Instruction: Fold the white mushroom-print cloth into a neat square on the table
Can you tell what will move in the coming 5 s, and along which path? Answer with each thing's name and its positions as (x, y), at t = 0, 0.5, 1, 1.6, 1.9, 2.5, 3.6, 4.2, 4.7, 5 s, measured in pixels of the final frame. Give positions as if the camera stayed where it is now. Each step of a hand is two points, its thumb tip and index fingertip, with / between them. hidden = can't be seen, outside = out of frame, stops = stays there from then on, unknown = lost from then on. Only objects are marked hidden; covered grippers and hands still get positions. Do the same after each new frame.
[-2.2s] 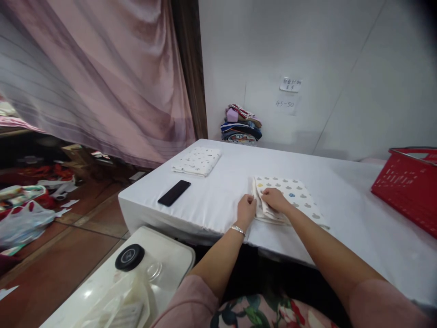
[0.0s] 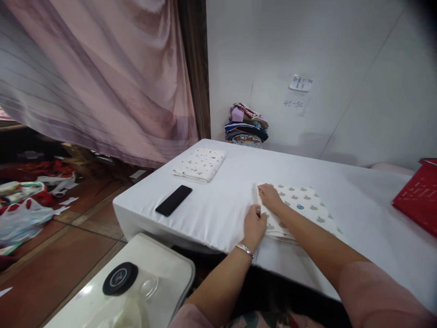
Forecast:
left hand: (264, 215)/(261, 208) (261, 214)/(259, 207) (260, 212)/(260, 207) (276, 204)/(276, 196) (274, 209)/(273, 200) (281, 197)/(271, 188) (280, 192)/(270, 182) (278, 192)/(268, 184) (277, 193)/(268, 184) (281, 199)/(272, 188)
right hand: (261, 193)/(256, 189) (256, 196)/(255, 189) (258, 209)/(258, 202) (292, 198)/(283, 192) (301, 203)/(301, 195) (303, 211)/(304, 205) (293, 195)/(296, 189) (292, 195)/(295, 189) (297, 207)/(299, 199) (298, 206)/(300, 198)

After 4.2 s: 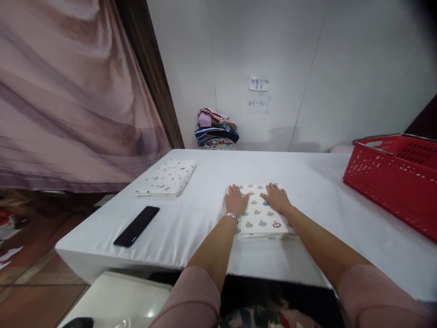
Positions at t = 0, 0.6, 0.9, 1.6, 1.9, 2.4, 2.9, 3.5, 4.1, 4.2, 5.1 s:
left hand: (248, 194)/(239, 186) (247, 195)/(239, 187) (251, 200)/(243, 190) (252, 211)/(248, 201) (255, 228)/(251, 214) (246, 234)/(249, 224) (249, 240)/(250, 226) (242, 232)/(247, 224) (243, 236)/(245, 225) (247, 236)/(247, 223) (252, 234)/(255, 222)
right hand: (262, 193)/(265, 186) (267, 204)/(269, 195) (268, 202)/(270, 194) (275, 206)/(273, 201) (287, 227)/(283, 214) (292, 231)/(282, 221) (291, 232)/(282, 221) (291, 233)/(282, 221) (289, 233)/(281, 221) (289, 233)/(281, 221) (257, 229)/(254, 215)

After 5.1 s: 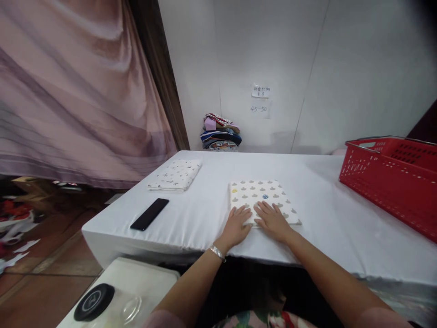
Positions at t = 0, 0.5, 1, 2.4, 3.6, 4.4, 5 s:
white mushroom-print cloth: (260, 200) (260, 200) (260, 200) (276, 199) (270, 200) stops
left hand: (251, 222)/(254, 212) (250, 206)/(247, 197) (249, 206)/(247, 197) (247, 192)/(245, 189) (291, 232)/(293, 228) (289, 228)/(285, 229) (260, 216)/(267, 213)
right hand: (256, 218)/(253, 207) (260, 199)/(259, 192) (270, 193)/(270, 187) (271, 206)/(267, 199) (301, 237)/(302, 234) (299, 235)/(305, 236) (296, 230)/(299, 230)

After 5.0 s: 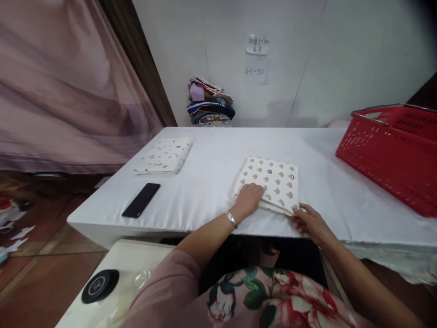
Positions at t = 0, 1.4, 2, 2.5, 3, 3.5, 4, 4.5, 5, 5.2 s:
white mushroom-print cloth: (268, 182) (259, 178) (250, 173) stops
left hand: (257, 196)/(264, 193) (236, 171)/(234, 173) (243, 176)/(237, 168) (243, 178)/(238, 170) (239, 183)/(236, 176) (232, 195)/(232, 186) (237, 194)/(237, 185) (237, 189)/(237, 182) (234, 180)/(235, 179) (230, 171)/(228, 170)
right hand: (291, 208)/(293, 206) (277, 175)/(284, 161) (253, 178)/(254, 169) (253, 182)/(253, 175) (257, 195)/(256, 185) (272, 203)/(266, 191) (271, 201)/(263, 191) (263, 196)/(260, 189) (265, 191)/(262, 184) (271, 172)/(272, 165)

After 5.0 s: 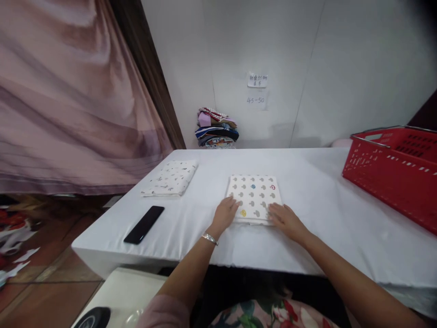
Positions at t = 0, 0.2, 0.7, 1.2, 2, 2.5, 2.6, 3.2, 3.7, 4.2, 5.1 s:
white mushroom-print cloth: (253, 197) (256, 197) (259, 203) (258, 203) (258, 202) (257, 202) (258, 204) (271, 204) (267, 203) (268, 203) (264, 200)
left hand: (238, 204)/(239, 202) (234, 193)/(232, 193) (237, 197)/(232, 193) (244, 189)/(239, 182) (243, 188)/(239, 182) (242, 211)/(235, 208) (250, 215)/(242, 210) (237, 204)/(235, 199) (230, 195)/(233, 193) (238, 191)/(239, 186) (287, 229)/(287, 216)
right hand: (271, 216)/(267, 207) (276, 195)/(277, 187) (273, 189)/(274, 181) (261, 186)/(266, 179) (256, 198)/(258, 189) (258, 198)/(259, 192) (259, 200)/(259, 192) (259, 207)/(258, 198) (253, 220)/(251, 208) (252, 219)/(250, 206) (304, 206)/(304, 200)

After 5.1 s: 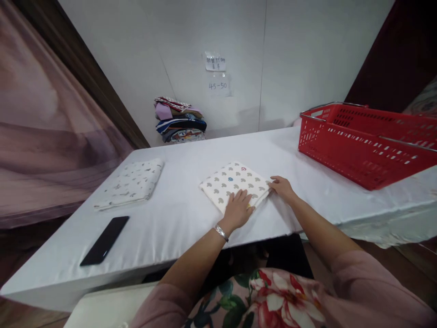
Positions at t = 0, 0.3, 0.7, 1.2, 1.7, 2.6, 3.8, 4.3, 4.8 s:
white mushroom-print cloth: (235, 186) (236, 185) (232, 187) (224, 184) (223, 183) (221, 179) stops
left hand: (254, 208)/(255, 196) (257, 216)/(255, 197) (230, 212)/(241, 200) (208, 209)/(214, 194) (204, 201)/(212, 192) (221, 202)/(221, 195) stops
right hand: (269, 184)/(269, 179) (268, 182)/(266, 178) (258, 191)/(258, 181) (254, 181)/(256, 173) (243, 169)/(245, 163) (252, 179)/(251, 171) (254, 180)/(251, 172) (242, 187)/(237, 183) (239, 187)/(235, 185)

